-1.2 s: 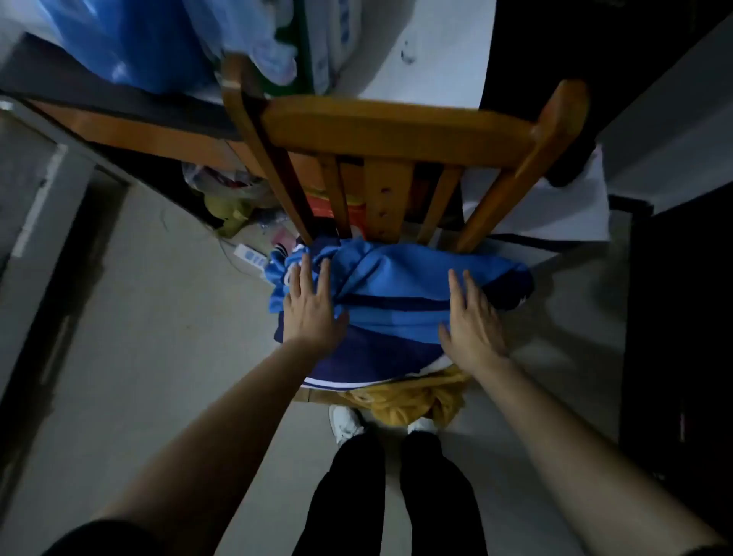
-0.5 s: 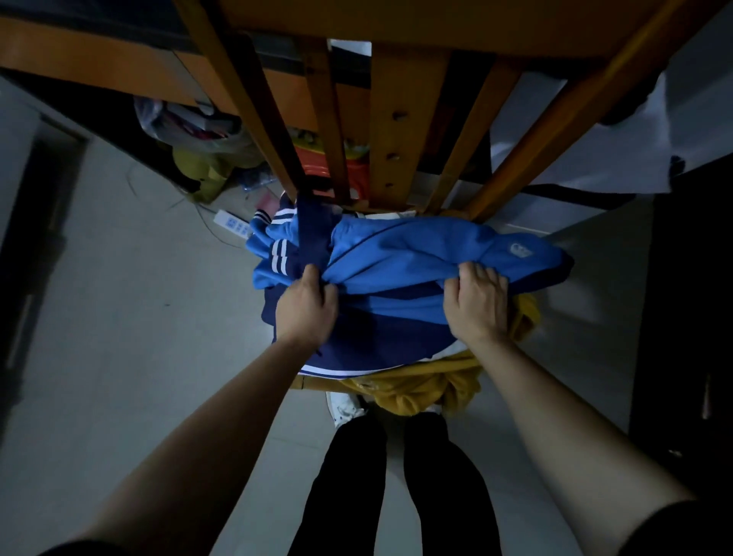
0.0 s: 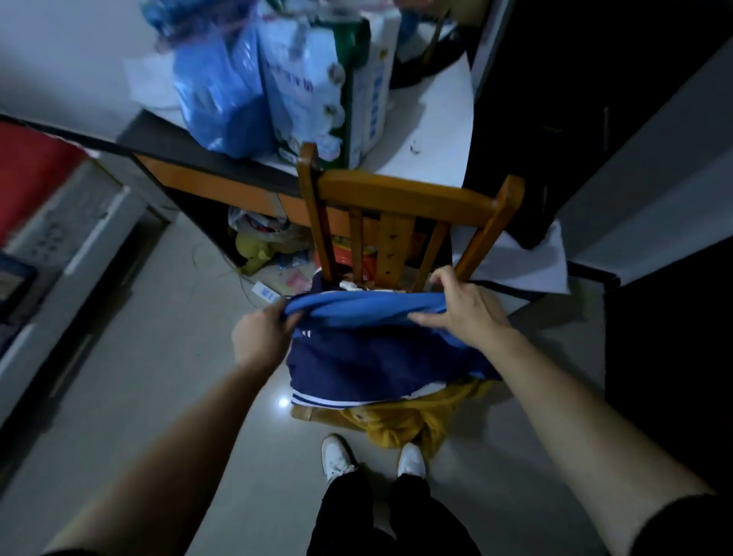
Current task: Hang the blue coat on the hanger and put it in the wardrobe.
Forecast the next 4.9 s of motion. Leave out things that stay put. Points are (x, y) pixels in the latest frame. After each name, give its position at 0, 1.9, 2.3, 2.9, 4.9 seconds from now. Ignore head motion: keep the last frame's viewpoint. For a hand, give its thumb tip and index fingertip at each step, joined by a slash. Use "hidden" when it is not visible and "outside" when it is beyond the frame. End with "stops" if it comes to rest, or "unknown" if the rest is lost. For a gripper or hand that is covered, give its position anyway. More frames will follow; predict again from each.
blue coat with navy sleeves: (378, 344) (144, 346) outside outside outside
right hand: (412, 316)/(435, 284) (208, 310)/(207, 314) (207, 325)/(223, 329) (61, 375)/(77, 344) outside

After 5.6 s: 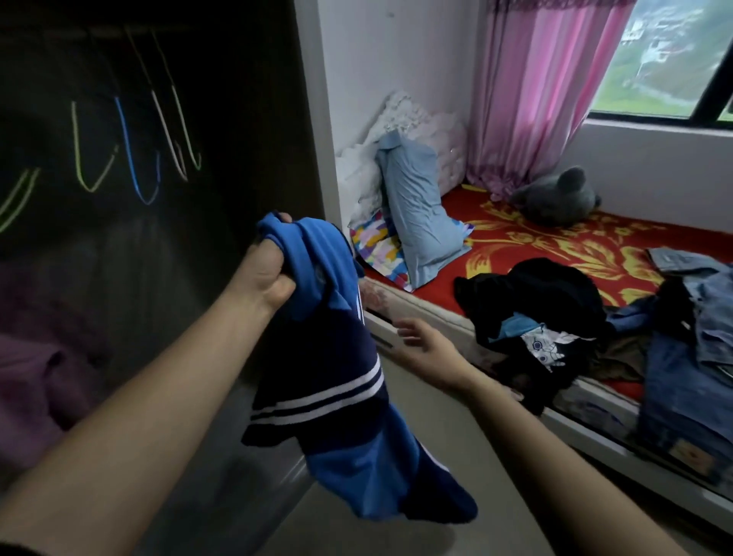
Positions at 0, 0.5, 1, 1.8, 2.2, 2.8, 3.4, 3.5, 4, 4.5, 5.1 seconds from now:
blue coat with navy sleeves: (338, 373) (285, 349) (282, 368) (268, 263) (239, 268) (217, 288) (164, 288) (160, 287) (183, 293) (229, 299) (288, 316)
light green hanger: (186, 128) (186, 128) (186, 128) (186, 128) (186, 128) (186, 128) (186, 128) (186, 109) (203, 88) (257, 158) (322, 224)
left hand: (295, 218)/(291, 219) (243, 258)/(233, 227) (258, 357)/(260, 350) (181, 264)/(185, 259) (173, 234)/(135, 203) (89, 189)/(109, 197) (138, 197)/(126, 216) (130, 199)/(116, 217) (142, 216)/(130, 229) (189, 210)/(197, 217) (285, 221)/(285, 235)
right hand: (392, 353)/(392, 328) (329, 303)/(329, 313) (259, 246)/(256, 257) (262, 172)/(256, 187) (257, 146)/(250, 150) (234, 213)/(230, 228) (170, 107)/(201, 120) (185, 115)/(187, 120) (224, 92)/(219, 99) (287, 204)/(285, 227) (329, 211)/(329, 218)

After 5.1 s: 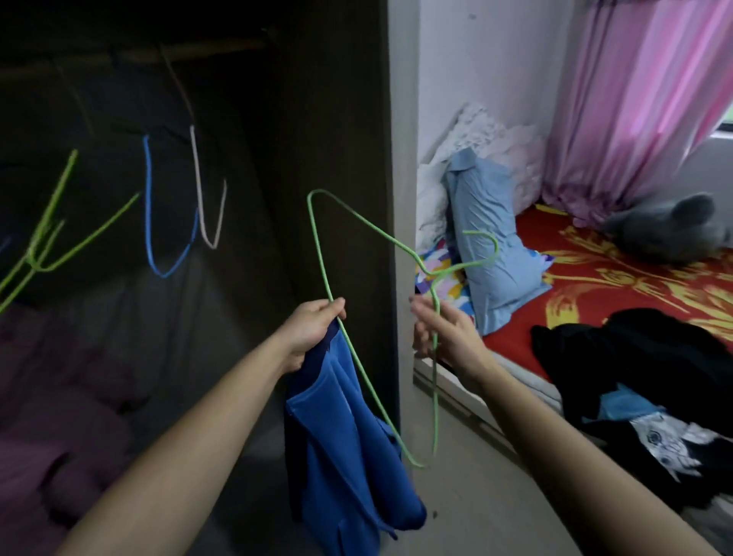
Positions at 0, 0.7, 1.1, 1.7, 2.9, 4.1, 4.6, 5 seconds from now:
blue coat with navy sleeves: (341, 447) (371, 459) (338, 435) (335, 460) (284, 433) (272, 448) (279, 428) (278, 432)
light green hanger: (395, 310) (400, 373) (361, 306) (417, 380) (343, 385) (349, 357) (322, 300) (302, 296)
left hand: (344, 300)/(344, 321) (344, 346)/(365, 314) (255, 362)/(257, 351) (295, 325)/(270, 334) (259, 299)/(245, 308) (290, 344)/(274, 349) (272, 291)/(234, 295) (253, 294)/(229, 267)
right hand: (410, 305)/(407, 305) (385, 373)/(377, 321) (355, 322)/(348, 286) (393, 347)/(387, 337) (327, 353)/(319, 364) (328, 317)/(320, 334) (345, 411)/(348, 377) (379, 390)/(375, 389)

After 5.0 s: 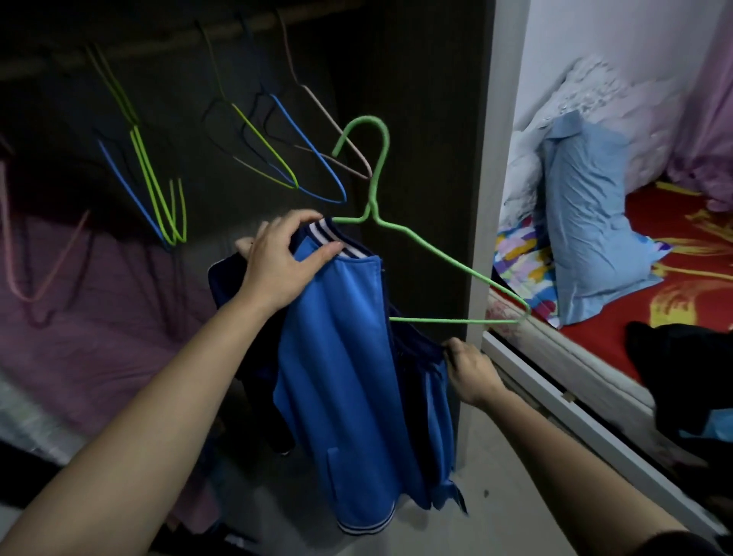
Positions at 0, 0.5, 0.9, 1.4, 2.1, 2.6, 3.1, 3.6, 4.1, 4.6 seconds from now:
blue coat with navy sleeves: (349, 373) (358, 381) (373, 366) (368, 374) (336, 383) (343, 383) (354, 386) (400, 307) (365, 190) (356, 215)
light green hanger: (380, 252) (351, 312) (352, 258) (350, 245) (291, 249) (267, 224) (314, 231) (356, 139) (324, 23) (325, 61)
left hand: (339, 243)/(319, 219) (315, 303)/(298, 292) (328, 267)/(317, 267) (327, 265)/(323, 266) (271, 266)/(266, 258) (265, 244)/(265, 239) (330, 219)/(340, 236) (313, 128)/(305, 92) (270, 78)/(241, 18) (273, 81)/(243, 15)
right hand: (445, 354)/(441, 353) (472, 243)/(473, 247) (422, 262)/(423, 264) (397, 301)/(392, 272) (355, 248)/(357, 253) (343, 224)/(343, 218) (410, 241)/(417, 248) (420, 162)/(429, 171) (363, 55)/(362, 67) (351, 91)/(358, 106)

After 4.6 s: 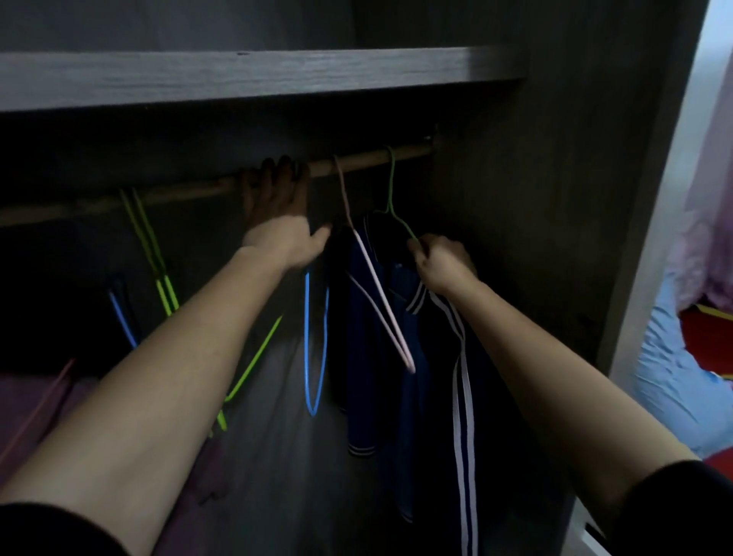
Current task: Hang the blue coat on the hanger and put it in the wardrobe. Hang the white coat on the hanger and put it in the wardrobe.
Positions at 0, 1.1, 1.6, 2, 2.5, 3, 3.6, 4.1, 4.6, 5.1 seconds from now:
blue coat with navy sleeves: (412, 384) (411, 426) stops
left hand: (325, 226)/(303, 164) outside/(564, 528) unknown
right hand: (413, 238)/(416, 251) outside unknown

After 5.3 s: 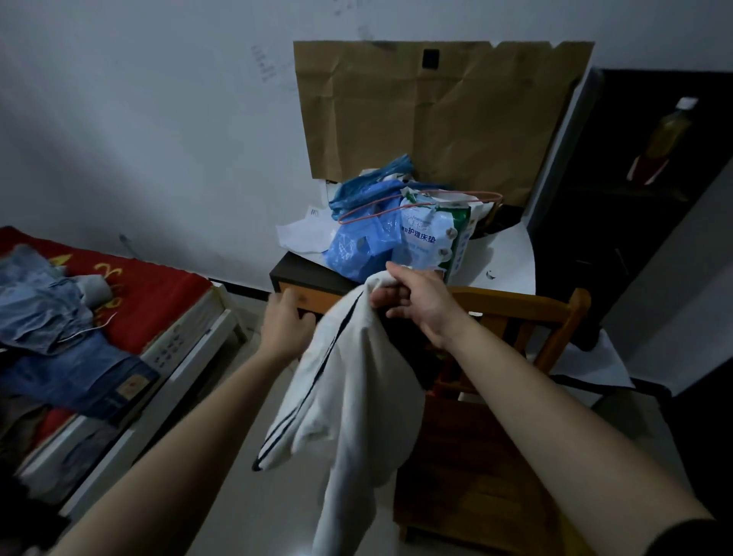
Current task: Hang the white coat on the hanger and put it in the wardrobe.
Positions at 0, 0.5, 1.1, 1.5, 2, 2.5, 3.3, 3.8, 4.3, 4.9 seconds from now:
white coat with navy collar: (349, 395) (367, 372) (297, 404) outside outside hidden hidden hidden hidden hidden
left hand: (304, 315)/(306, 306) (368, 371)/(345, 366) (167, 368)/(188, 358) outside unknown
right hand: (386, 265)/(376, 284) (347, 252)/(348, 287) (300, 272)/(301, 296) (150, 531)/(154, 495) unknown

